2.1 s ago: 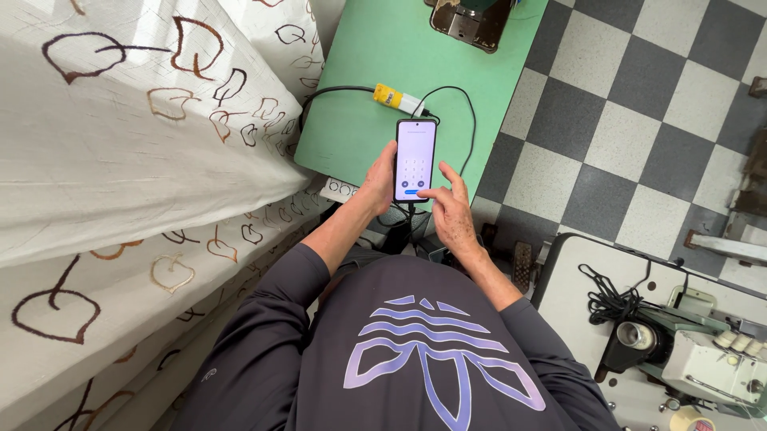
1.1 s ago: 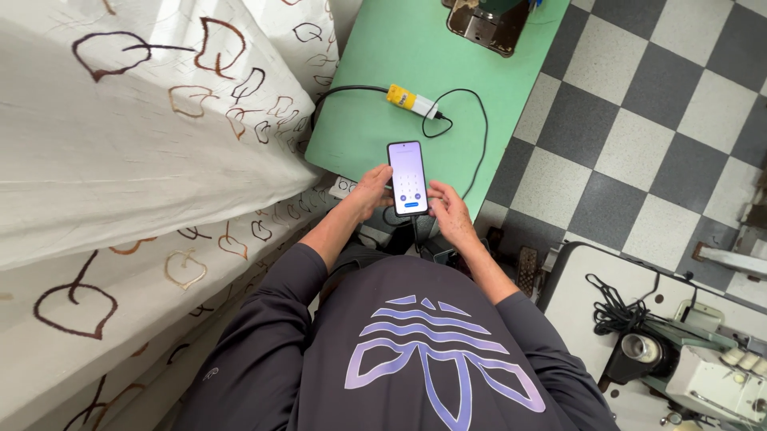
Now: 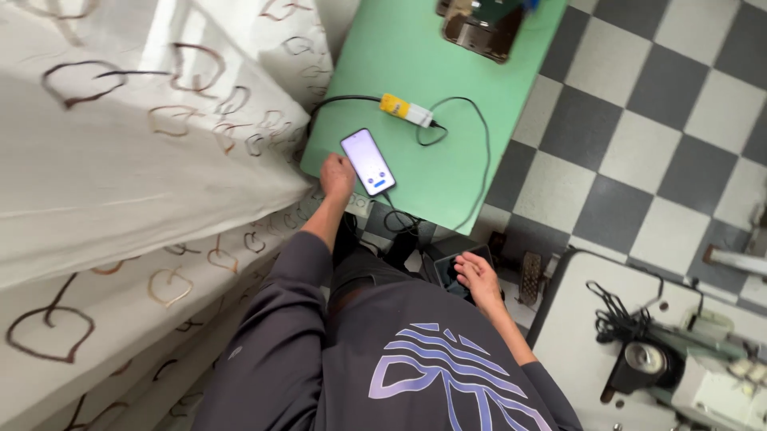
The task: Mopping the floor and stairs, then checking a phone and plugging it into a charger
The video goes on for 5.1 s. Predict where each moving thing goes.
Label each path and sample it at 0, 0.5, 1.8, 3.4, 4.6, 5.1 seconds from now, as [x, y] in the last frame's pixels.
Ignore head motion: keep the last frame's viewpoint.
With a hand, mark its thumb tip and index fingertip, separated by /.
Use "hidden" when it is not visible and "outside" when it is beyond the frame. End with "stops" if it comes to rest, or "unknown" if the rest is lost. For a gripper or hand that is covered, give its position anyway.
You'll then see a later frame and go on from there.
left hand: [347, 161]/[348, 165] [405, 256]/[398, 256] outside outside outside outside
right hand: [464, 265]/[464, 253] [439, 304]/[445, 295] outside unknown

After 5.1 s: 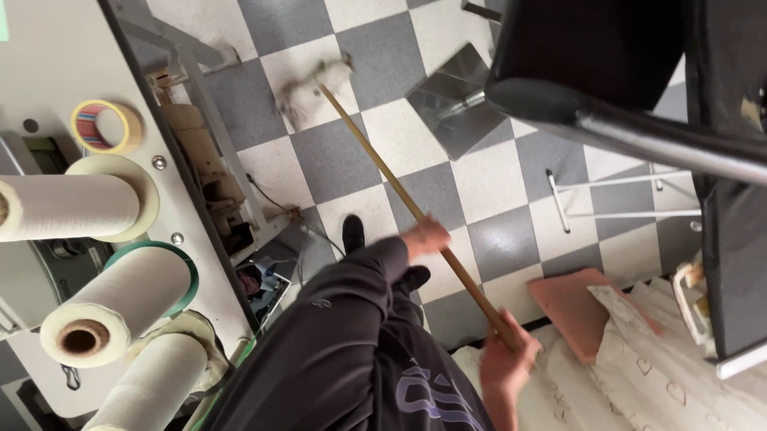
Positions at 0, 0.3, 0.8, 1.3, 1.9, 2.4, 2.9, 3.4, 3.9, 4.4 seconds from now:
wooden-handled string mop: [393, 182] [320, 106] [284, 57] [249, 22] [281, 169] [316, 234] [301, 232] [311, 233] [293, 71] outside
left hand: [437, 243]/[431, 246] [358, 151]/[359, 152] [352, 211]/[346, 206] [273, 333]/[278, 329] outside outside [274, 384]/[270, 377] [359, 287]/[364, 259] [346, 183]/[335, 152] [326, 109]/[322, 97]
right hand: [520, 330]/[505, 318] [375, 266]/[376, 245] [354, 159]/[345, 147] [275, 72]/[277, 65] [312, 198]/[314, 194] [339, 280]/[337, 273] [353, 294]/[351, 290] [355, 328]/[355, 325] [342, 181]/[336, 167] [307, 34]/[295, 17]

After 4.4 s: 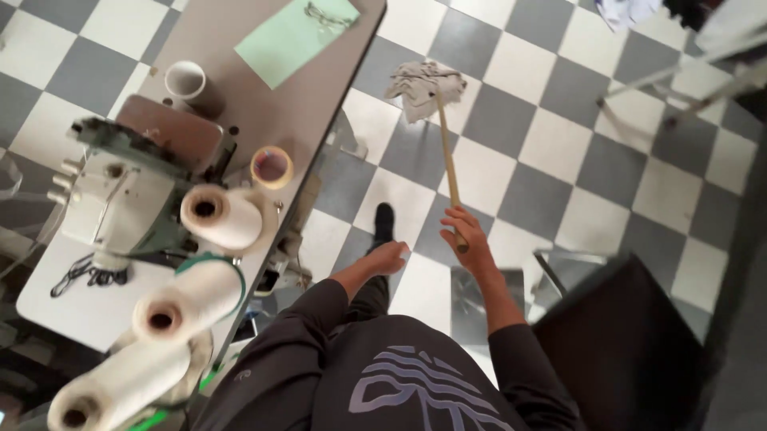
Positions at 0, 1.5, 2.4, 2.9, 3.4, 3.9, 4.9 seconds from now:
wooden-handled string mop: [447, 153] [503, 147] outside outside outside outside [508, 13]
thin-framed eyeglasses: [327, 17] [327, 17] [327, 17] [320, 35] [333, 26] [434, 32] [455, 8]
left hand: [406, 263]/[409, 251] [559, 194]/[561, 194] [342, 56]/[320, 47] [329, 62]/[311, 64] [332, 37]/[329, 51] [429, 47]/[428, 58] [442, 29]/[451, 35]
right hand: [440, 232]/[442, 220] [651, 325]/[634, 316] [507, 4]/[509, 6] outside outside outside [586, 113]/[589, 109]

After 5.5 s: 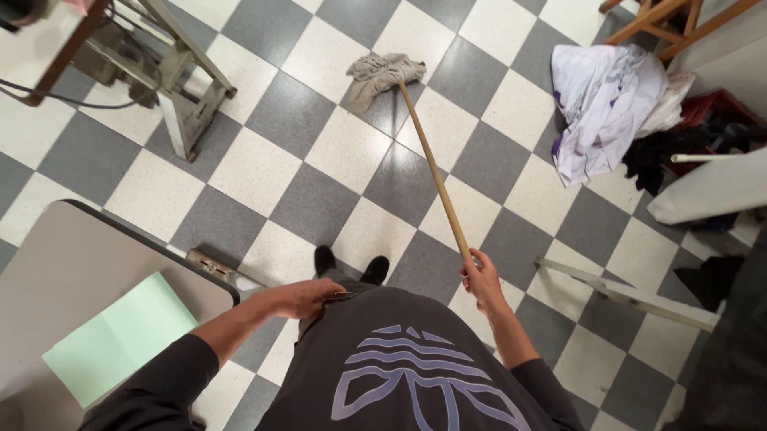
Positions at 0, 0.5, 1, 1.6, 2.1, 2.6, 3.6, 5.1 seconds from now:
wooden-handled string mop: [429, 156] [430, 155] [434, 163] [419, 113] outside outside outside outside
left hand: [320, 303]/[345, 295] [328, 287]/[341, 281] [296, 277]/[330, 275] [326, 253]/[325, 226] [318, 147]/[311, 161] [323, 67]/[324, 70] outside outside
right hand: [466, 256]/[470, 251] [467, 262]/[471, 255] [474, 271]/[474, 264] [446, 207]/[452, 205] [439, 96]/[446, 91] outside outside outside

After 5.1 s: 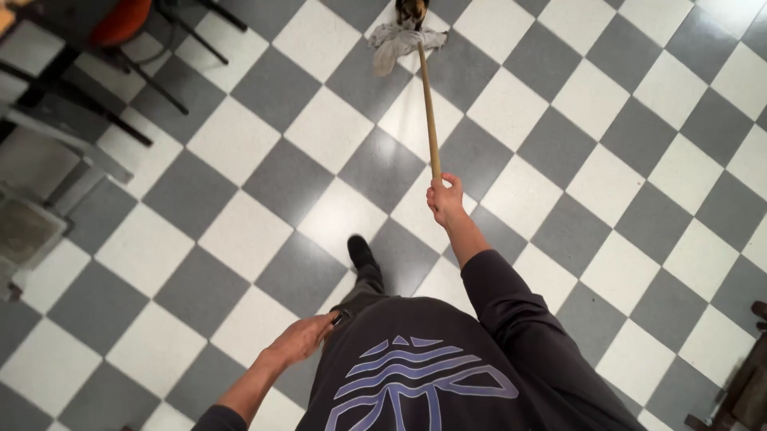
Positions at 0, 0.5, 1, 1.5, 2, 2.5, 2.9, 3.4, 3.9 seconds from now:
wooden-handled string mop: [428, 102] [428, 8] outside outside outside outside outside outside outside
left hand: [333, 333]/[340, 317] [322, 230]/[329, 229] [344, 83]/[351, 82] outside outside outside outside outside outside
right hand: [434, 183]/[442, 179] [440, 96]/[449, 92] outside outside outside outside outside outside outside

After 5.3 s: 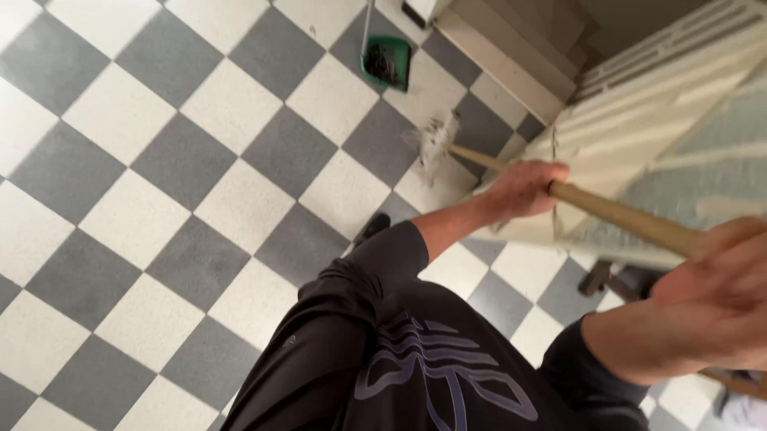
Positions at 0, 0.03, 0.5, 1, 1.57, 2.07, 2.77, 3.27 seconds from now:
wooden-handled string mop: [527, 178] [532, 167] [633, 46] [582, 7] outside outside outside outside
left hand: [557, 194]/[550, 194] [548, 190]/[550, 186] [671, 102]/[644, 110] [554, 80]/[560, 78] outside outside outside outside
right hand: outside/[732, 290] outside/[728, 283] outside/[766, 210] outside outside outside outside outside

